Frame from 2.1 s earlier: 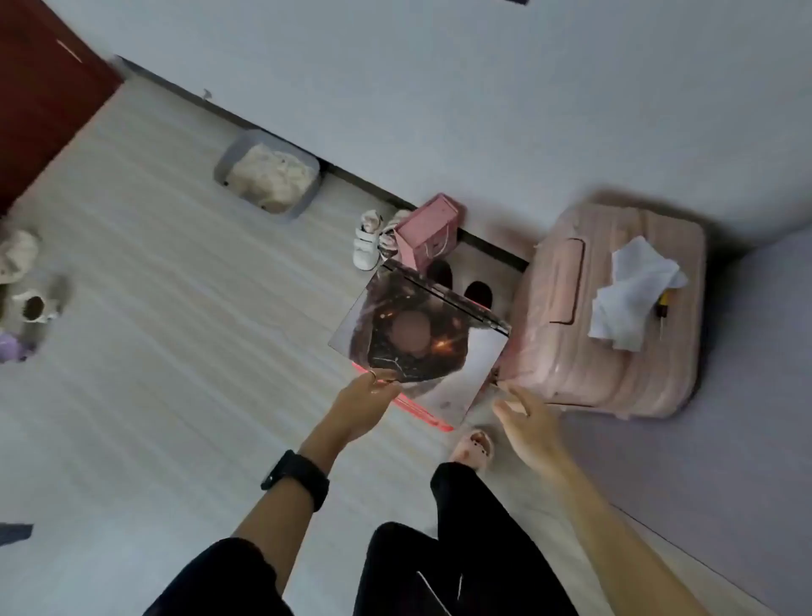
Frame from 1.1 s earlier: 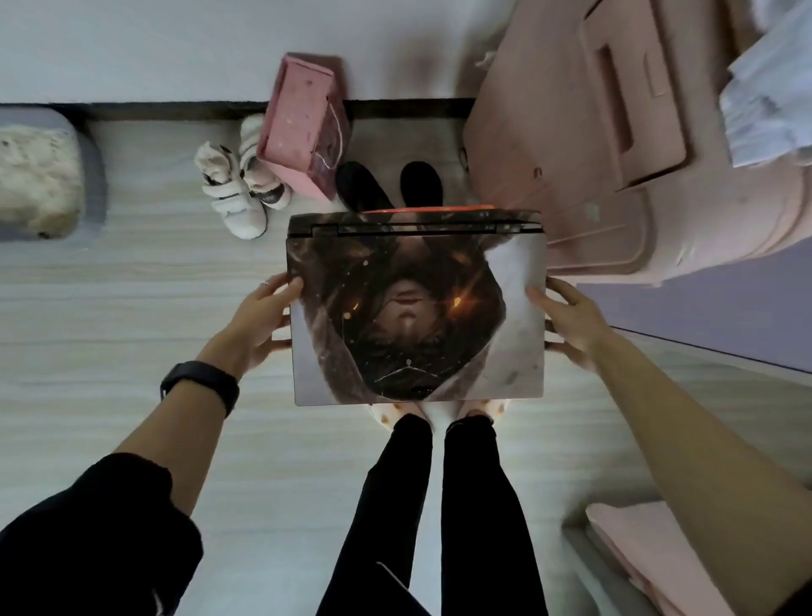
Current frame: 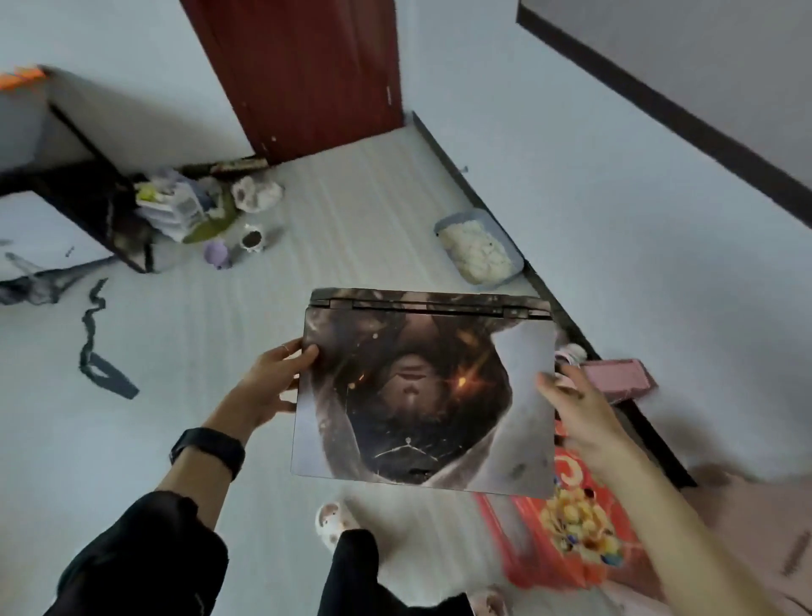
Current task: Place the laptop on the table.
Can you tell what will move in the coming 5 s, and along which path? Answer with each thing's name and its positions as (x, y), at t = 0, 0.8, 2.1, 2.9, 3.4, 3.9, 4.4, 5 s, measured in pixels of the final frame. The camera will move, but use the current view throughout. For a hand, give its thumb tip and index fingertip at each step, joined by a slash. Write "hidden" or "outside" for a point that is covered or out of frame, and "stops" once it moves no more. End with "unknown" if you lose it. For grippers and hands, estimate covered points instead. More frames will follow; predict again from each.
laptop with printed face skin: (426, 391) (19, 294) outside outside outside outside outside outside
left hand: (320, 349)/(323, 346) outside outside outside outside outside outside outside
right hand: (534, 373)/(541, 364) (76, 216)/(81, 212) outside outside outside outside outside outside

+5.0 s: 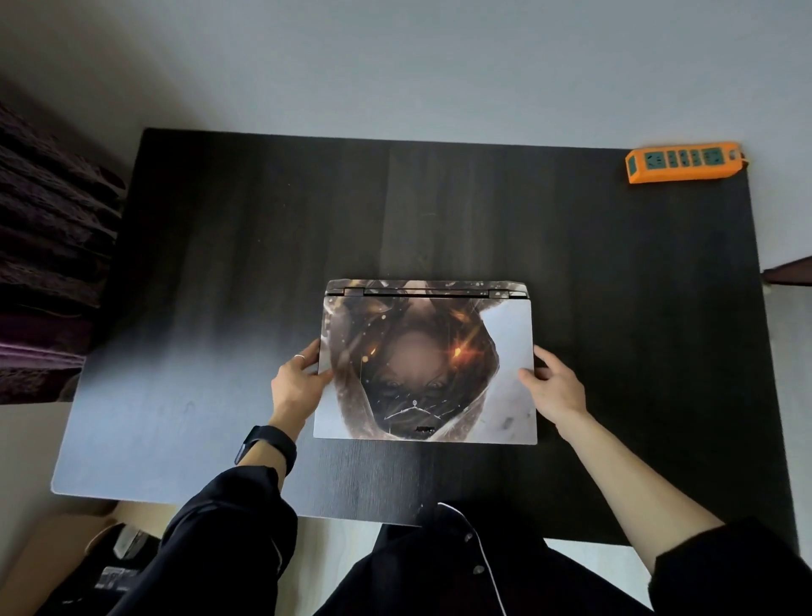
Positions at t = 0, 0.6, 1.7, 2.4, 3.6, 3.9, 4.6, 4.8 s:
laptop with printed face skin: (426, 361) (433, 359) (434, 353) (439, 266) (438, 265) (438, 273) (436, 254) (436, 254)
left hand: (337, 367)/(320, 343) (360, 441)/(323, 383) (346, 431)/(341, 382) (359, 316)/(351, 270) (359, 318)/(349, 277) (357, 327)/(347, 289) (361, 439)/(360, 401) (369, 479)/(372, 445)
right hand: (521, 368)/(535, 346) (497, 445)/(540, 407) (498, 445)/(534, 396) (499, 329)/(538, 282) (500, 332)/(537, 290) (500, 343)/(538, 300) (479, 442)/(485, 402) (470, 481)/(460, 443)

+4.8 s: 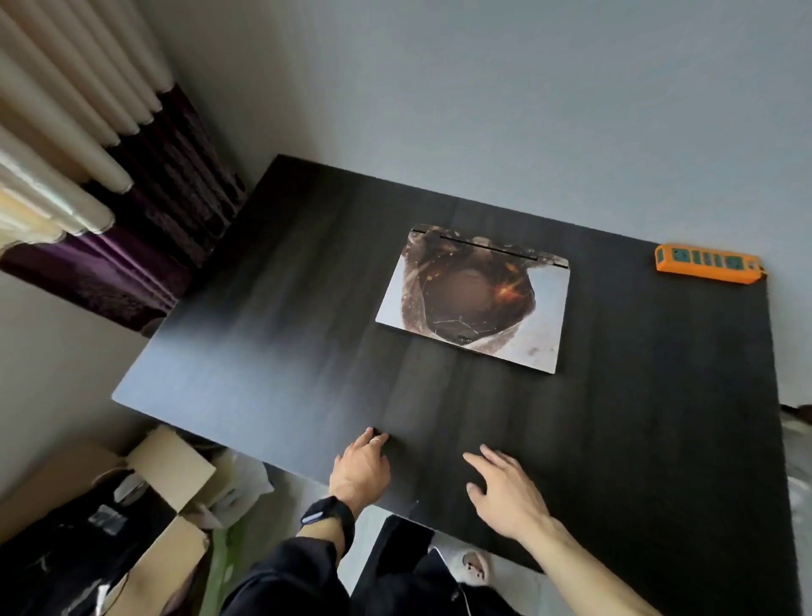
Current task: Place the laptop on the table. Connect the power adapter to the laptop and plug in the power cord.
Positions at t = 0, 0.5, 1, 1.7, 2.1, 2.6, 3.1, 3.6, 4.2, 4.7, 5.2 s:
black power adapter with cords: (107, 519) (107, 519) (107, 519) (107, 519) (107, 519) (63, 538) outside outside outside (606, 288) (635, 249)
left hand: (378, 453)/(386, 430) (340, 559)/(336, 521) outside outside (32, 556)/(9, 558) outside outside unknown
right hand: (469, 477)/(466, 445) (387, 559)/(374, 530) outside (62, 603)/(86, 572) (89, 560)/(119, 573) (89, 585)/(99, 587) outside outside unknown

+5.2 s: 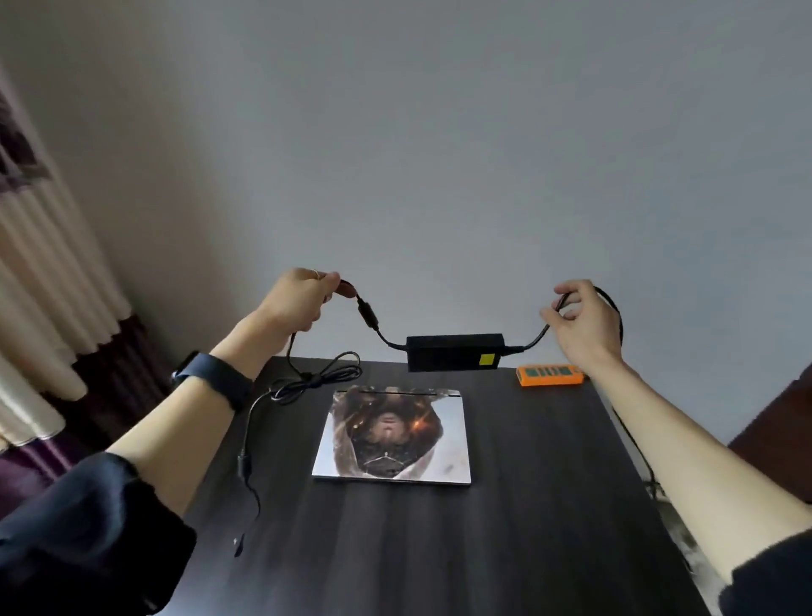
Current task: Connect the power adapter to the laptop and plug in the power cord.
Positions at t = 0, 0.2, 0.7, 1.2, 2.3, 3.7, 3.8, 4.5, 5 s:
black power adapter with cords: (454, 352) (449, 340) (429, 339) (426, 342) (422, 363) (410, 357) (411, 356) (422, 366) (423, 369)
left hand: (331, 275)/(348, 293) (343, 273)/(357, 289) (362, 294)/(371, 305) (374, 311)/(381, 318) (365, 386)/(351, 377) (355, 447)/(354, 458) (358, 437)/(360, 443) (406, 397)/(394, 400) (417, 423)/(399, 417)
right hand: (546, 309)/(556, 294) (529, 309)/(537, 296) (492, 330)/(494, 326) (477, 353)/(476, 345) (439, 395)/(449, 384) (369, 483)/(374, 492) (380, 473)/(384, 491) (433, 395)/(432, 393) (425, 398)/(424, 396)

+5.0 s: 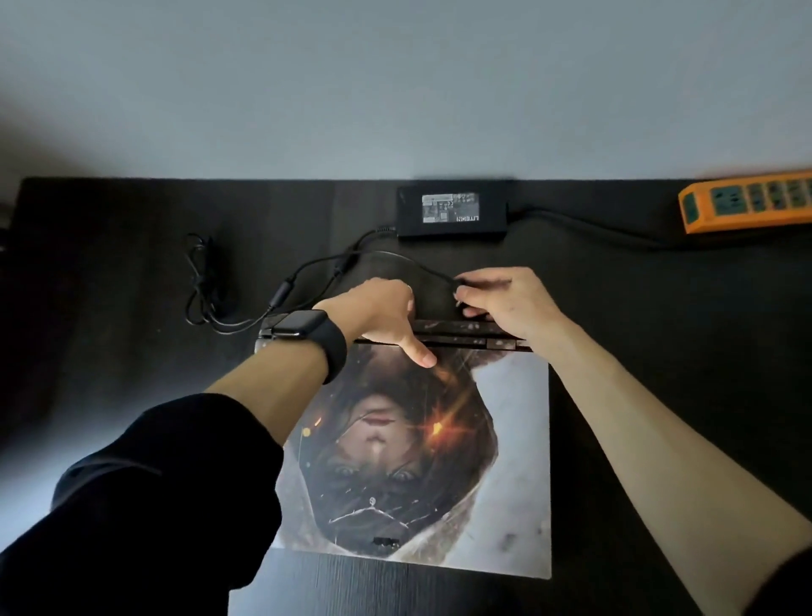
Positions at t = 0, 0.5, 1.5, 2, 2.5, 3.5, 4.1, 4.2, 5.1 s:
laptop with printed face skin: (403, 442) (395, 450) (363, 485) (370, 466) (378, 466) (409, 443) (395, 457) stops
left hand: (435, 366)/(399, 328) (432, 366)/(404, 318) (430, 406)/(392, 342) (432, 396)/(398, 337) (435, 390)/(404, 334) (287, 262)/(277, 259) (342, 335)/(321, 307) (401, 359)/(382, 320) (417, 353)/(405, 314)
right hand: (455, 292)/(453, 282) (460, 292)/(451, 274) (433, 333)/(424, 312) (429, 331)/(417, 307) (429, 371)/(424, 312) (449, 324)/(432, 318) (509, 357)/(527, 332) (516, 392)/(561, 371) (497, 394)/(536, 375)

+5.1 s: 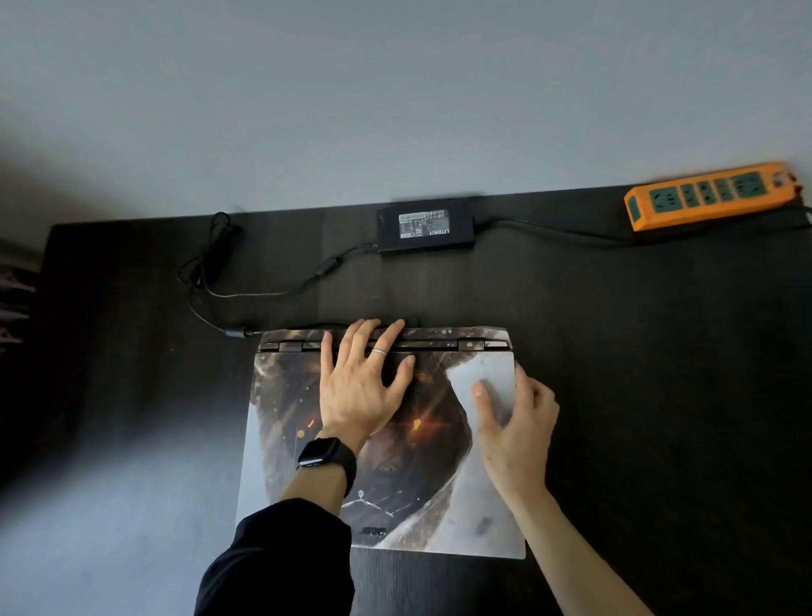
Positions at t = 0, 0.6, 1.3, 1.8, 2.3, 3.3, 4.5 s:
laptop with printed face skin: (383, 438) (367, 370) stops
black power adapter with cords: (425, 225) (425, 225) (492, 229) (545, 232) (489, 220) (471, 224) (443, 215)
orange power strip: (709, 196) (709, 196) (709, 196) (709, 196) (709, 196) (709, 196) (721, 239)
left hand: (404, 357)/(393, 323) (625, 329)/(619, 287) (804, 235)/(780, 230) (796, 389)/(789, 386) (577, 247)/(581, 253) (718, 282)/(717, 281) (660, 225)/(648, 215)
right hand: (478, 389)/(513, 371) (718, 379)/(731, 358) outside outside outside (695, 349)/(678, 340) (704, 272)/(737, 227)

